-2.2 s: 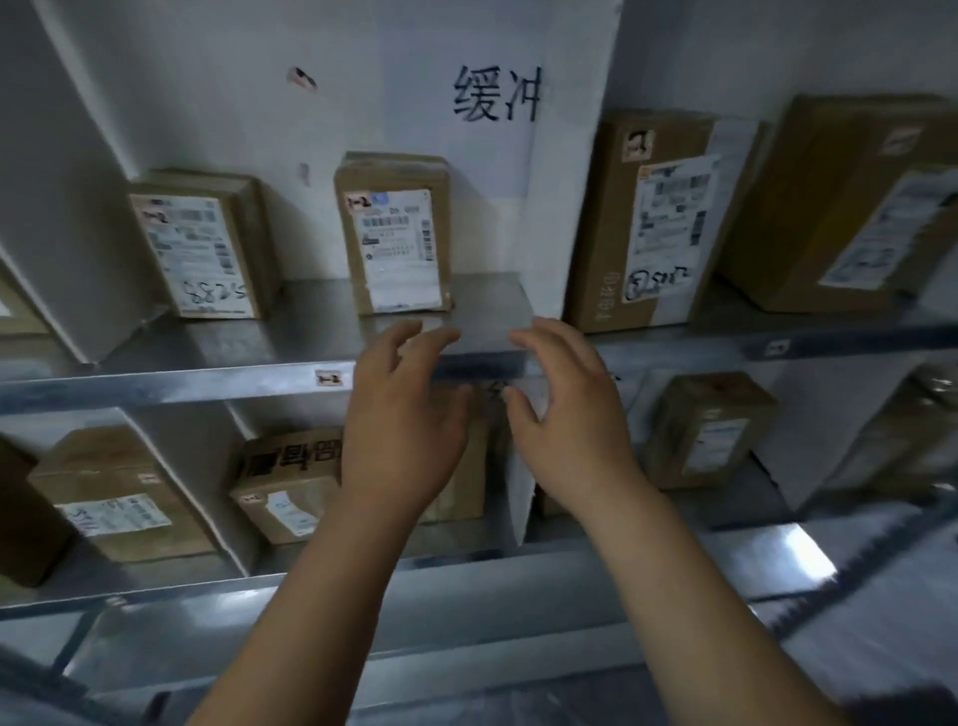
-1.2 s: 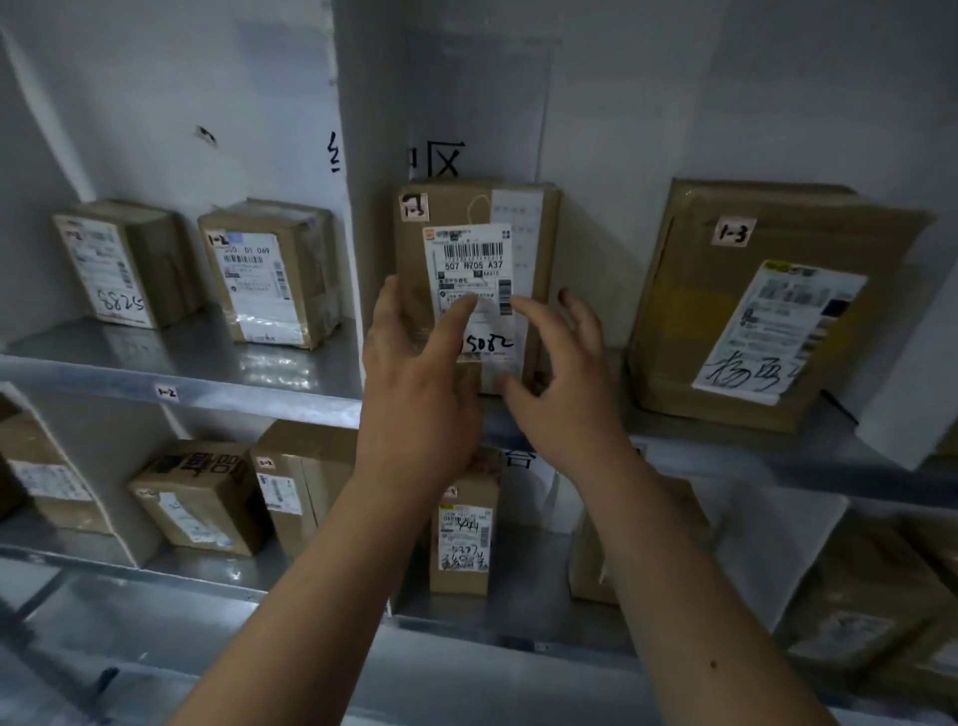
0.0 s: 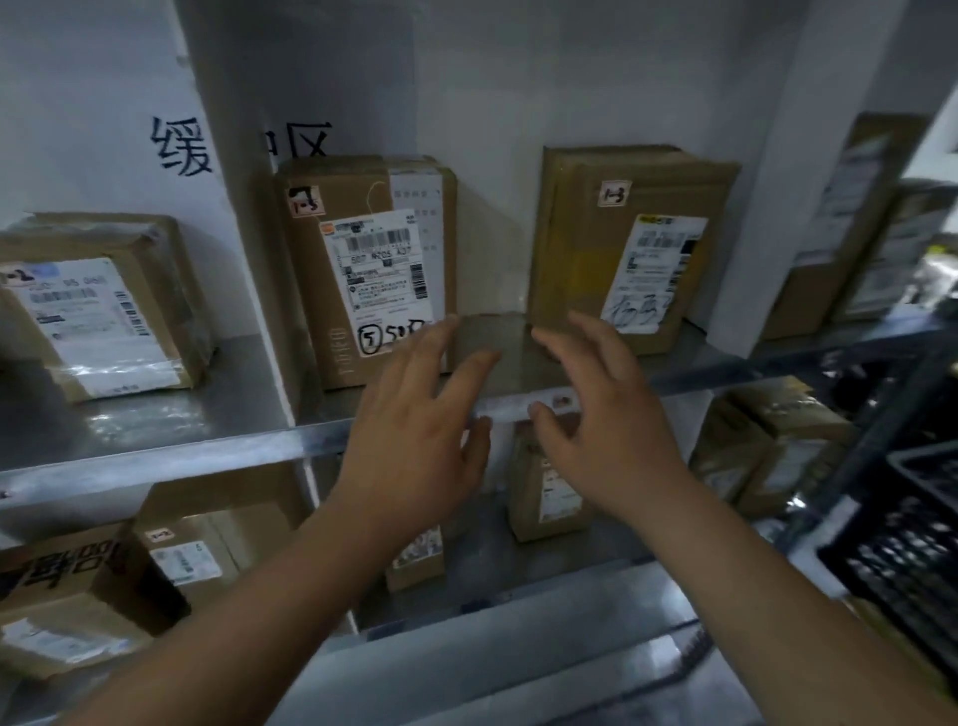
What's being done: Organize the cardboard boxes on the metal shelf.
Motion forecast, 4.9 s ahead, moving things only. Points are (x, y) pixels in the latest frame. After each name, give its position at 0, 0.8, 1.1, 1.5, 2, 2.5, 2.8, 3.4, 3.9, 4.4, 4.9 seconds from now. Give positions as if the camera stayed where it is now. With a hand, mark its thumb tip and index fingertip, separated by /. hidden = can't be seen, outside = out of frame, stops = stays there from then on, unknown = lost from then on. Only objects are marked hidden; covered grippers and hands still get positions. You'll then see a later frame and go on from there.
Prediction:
cardboard box with yellow tape: (626, 250) (606, 253) (584, 251) (596, 252) (573, 254) stops
left hand: (482, 420)/(482, 351) (608, 347)/(617, 246) (578, 336)/(596, 244) (610, 343)/(612, 248) (808, 396)/(821, 314) (880, 353)/(890, 275) (862, 334)/(862, 260) (855, 321)/(844, 241) (815, 321)/(809, 238) (818, 337)/(820, 253) (877, 360)/(888, 285)
right hand: (536, 403)/(537, 330) (651, 343)/(663, 241) (649, 328)/(655, 227) (674, 335)/(675, 243) (850, 402)/(871, 316) (902, 364)/(918, 290) (863, 339)/(875, 265) (824, 305)/(853, 226) (813, 298)/(819, 228) (841, 311)/(858, 235) (911, 365)/(921, 296)

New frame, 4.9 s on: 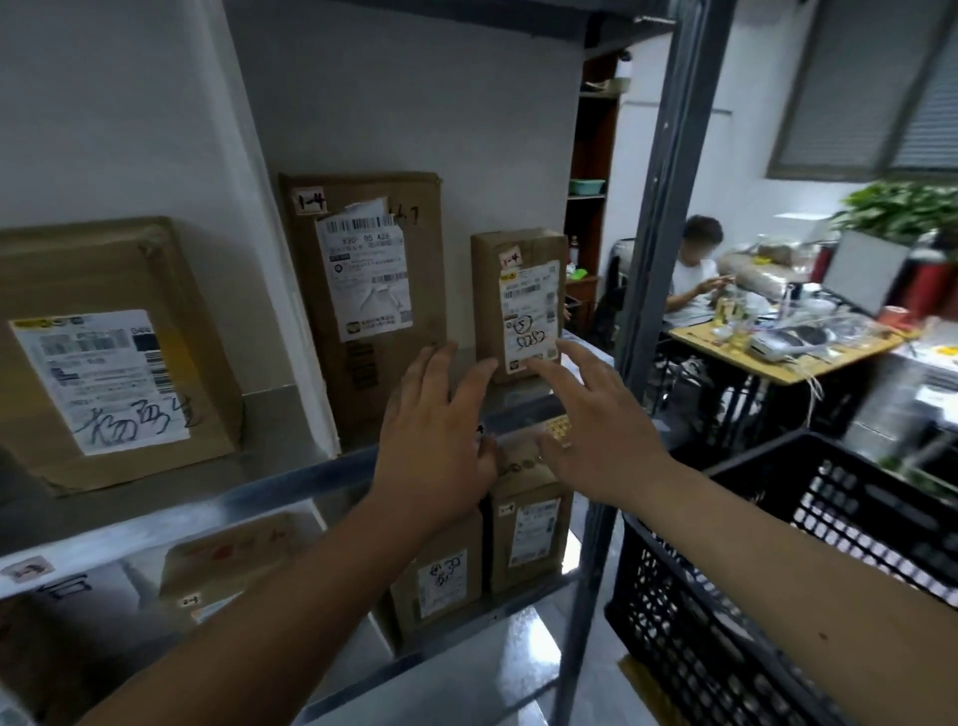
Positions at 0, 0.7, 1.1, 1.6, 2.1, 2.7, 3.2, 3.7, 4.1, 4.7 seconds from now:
left hand: (494, 438)/(485, 353) (524, 368)/(525, 305) (513, 357)/(512, 290) (504, 356)/(503, 291) (503, 355)/(502, 288) (547, 462)/(540, 411) (534, 563)/(516, 515) (533, 603)/(515, 552) (534, 597)/(516, 547) (533, 610)/(520, 549)
right hand: (535, 436)/(532, 358) (556, 359)/(543, 281) (540, 357)/(530, 282) (534, 353)/(521, 280) (535, 351)/(517, 282) (567, 465)/(551, 413) (575, 558)/(560, 505) (553, 586)/(549, 535) (545, 587)/(546, 537) (549, 589)/(548, 530)

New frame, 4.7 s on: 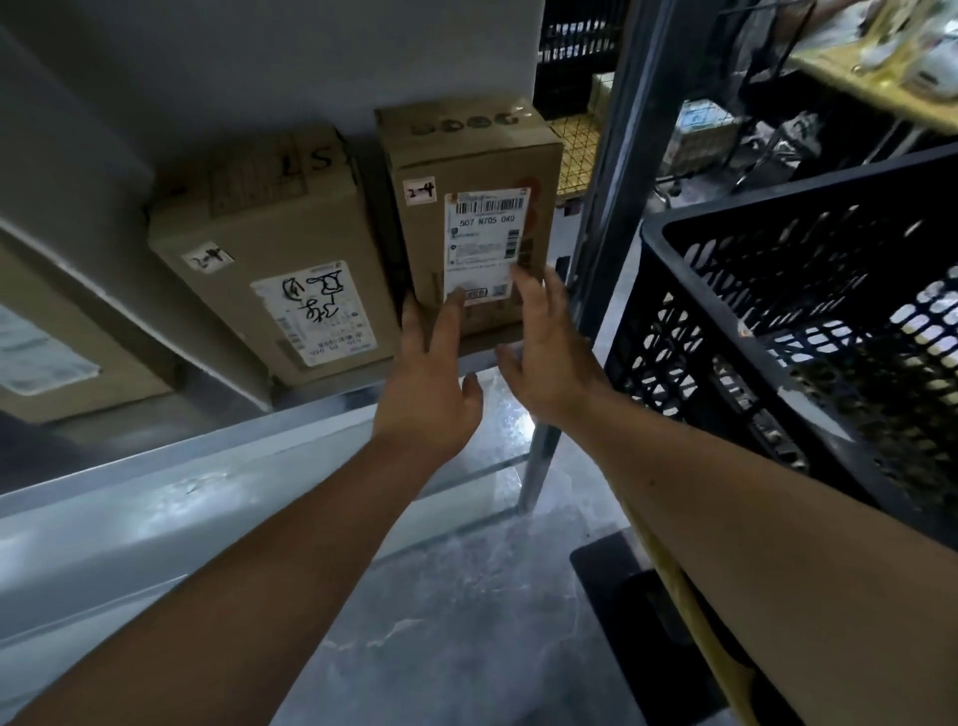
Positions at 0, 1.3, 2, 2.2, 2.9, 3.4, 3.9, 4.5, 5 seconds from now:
left hand: (473, 373)/(457, 285) (462, 420)/(429, 345) (337, 429)/(299, 346) (334, 411)/(294, 331) (338, 400)/(291, 327) (282, 570)/(224, 485) outside outside outside
right hand: (505, 351)/(514, 264) (503, 401)/(489, 322) (392, 394)/(349, 310) (392, 383)/(351, 298) (378, 387)/(354, 297) (376, 511)/(348, 421) (55, 656)/(22, 535) (21, 504)/(30, 402) (130, 413)/(63, 326)

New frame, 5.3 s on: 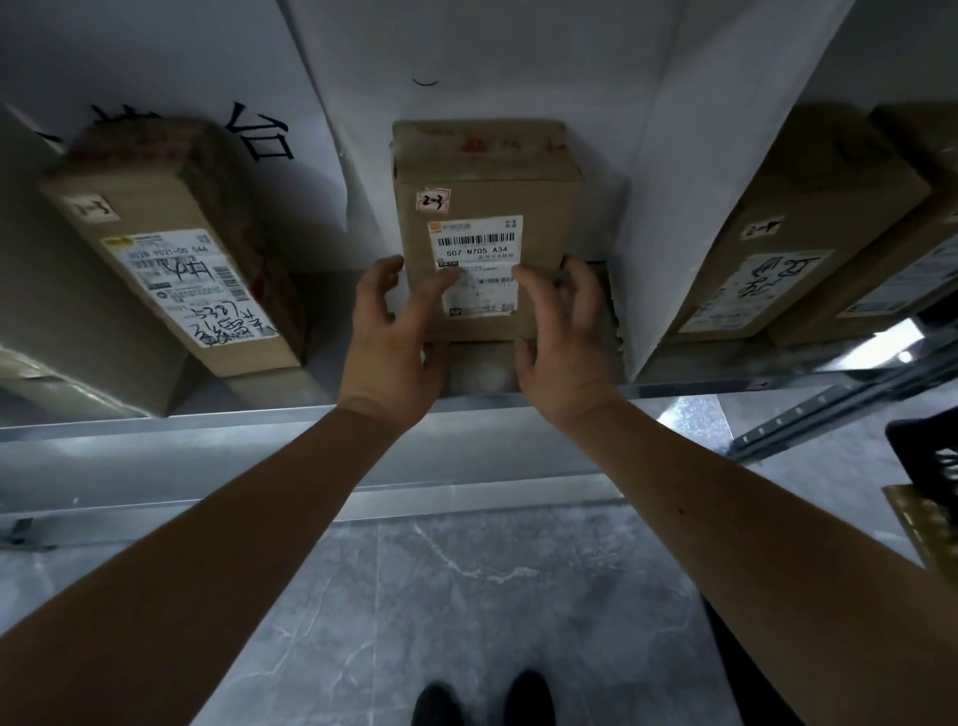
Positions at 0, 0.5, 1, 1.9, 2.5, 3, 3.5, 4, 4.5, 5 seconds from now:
cardboard box marked 2-3: (484, 232) (484, 229) (498, 247) stops
narrow box with scribbled label: (183, 251) (183, 251) (183, 251) (183, 251) (181, 230) (148, 248) stops
left hand: (438, 346)/(449, 274) (452, 317)/(455, 266) (449, 347)/(440, 272) (185, 419)/(148, 322) (218, 368)/(187, 289) (224, 403)/(184, 320) (39, 589)/outside outside outside outside
right hand: (530, 345)/(517, 275) (537, 332)/(524, 268) (543, 357)/(539, 287) (266, 411)/(278, 323) (282, 339)/(251, 294) (285, 380)/(273, 326) (151, 542)/(146, 472) outside (15, 402)/(13, 344) (59, 372)/(56, 331)

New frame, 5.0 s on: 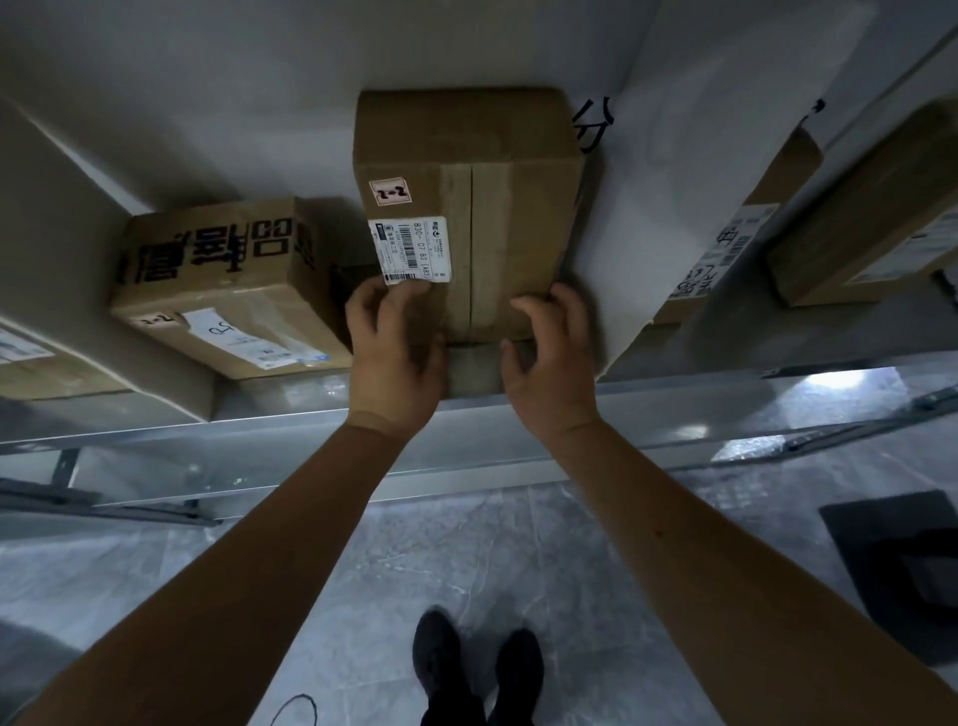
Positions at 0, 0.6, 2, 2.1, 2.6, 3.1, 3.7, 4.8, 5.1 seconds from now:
small box with bold black characters: (232, 287) (232, 287) (232, 287) (249, 286) (237, 262) (216, 277) stops
cardboard box with red print on top: (42, 359) (42, 359) (42, 359) (42, 359) (42, 359) (42, 359) (42, 359) outside outside
left hand: (431, 342)/(418, 288) (437, 395)/(414, 329) (277, 426)/(212, 343) (278, 421)/(212, 336) (278, 400)/(214, 309) (274, 437)/(220, 364) (130, 577)/(80, 507) outside outside
right hand: (509, 346)/(515, 307) (508, 389)/(517, 337) (309, 400)/(308, 334) (307, 396)/(304, 328) (325, 379)/(308, 305) (338, 415)/(330, 342) (193, 548)/(166, 473) (36, 411)/outside (82, 393)/(23, 324)

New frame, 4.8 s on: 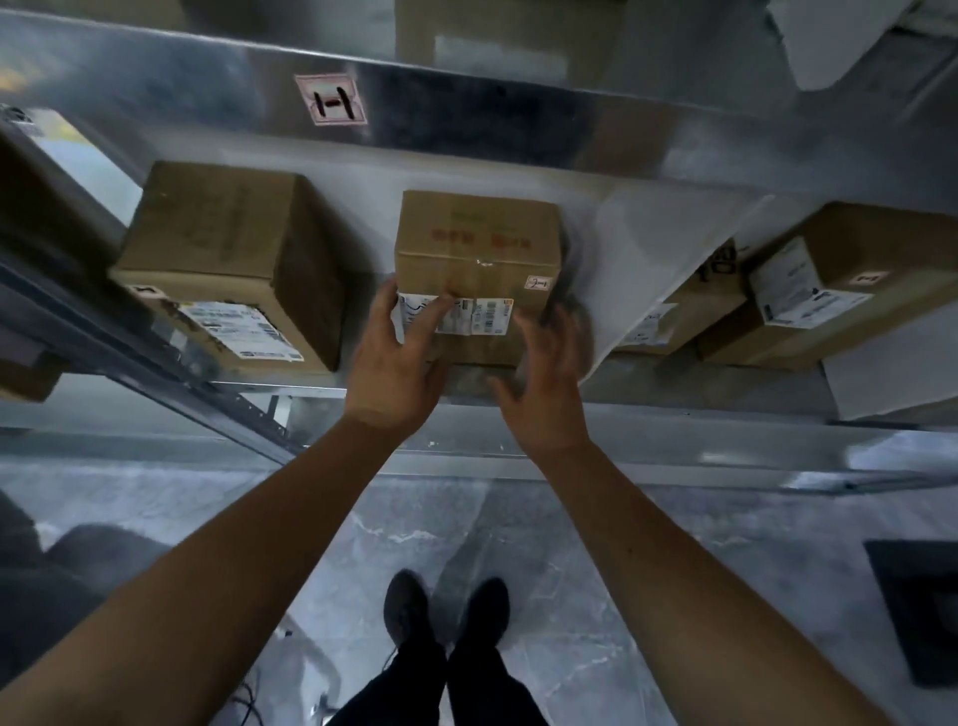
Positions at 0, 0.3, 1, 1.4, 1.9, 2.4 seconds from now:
left hand: (446, 360)/(441, 292) (436, 350)/(434, 294) (441, 365)/(435, 294) (417, 423)/(391, 366) (271, 433)/(219, 360) (243, 408)/(195, 324)
right hand: (493, 378)/(521, 303) (497, 367)/(509, 312) (491, 378)/(517, 309) (461, 427)/(474, 366) (313, 413)/(305, 339) (288, 411)/(274, 342)

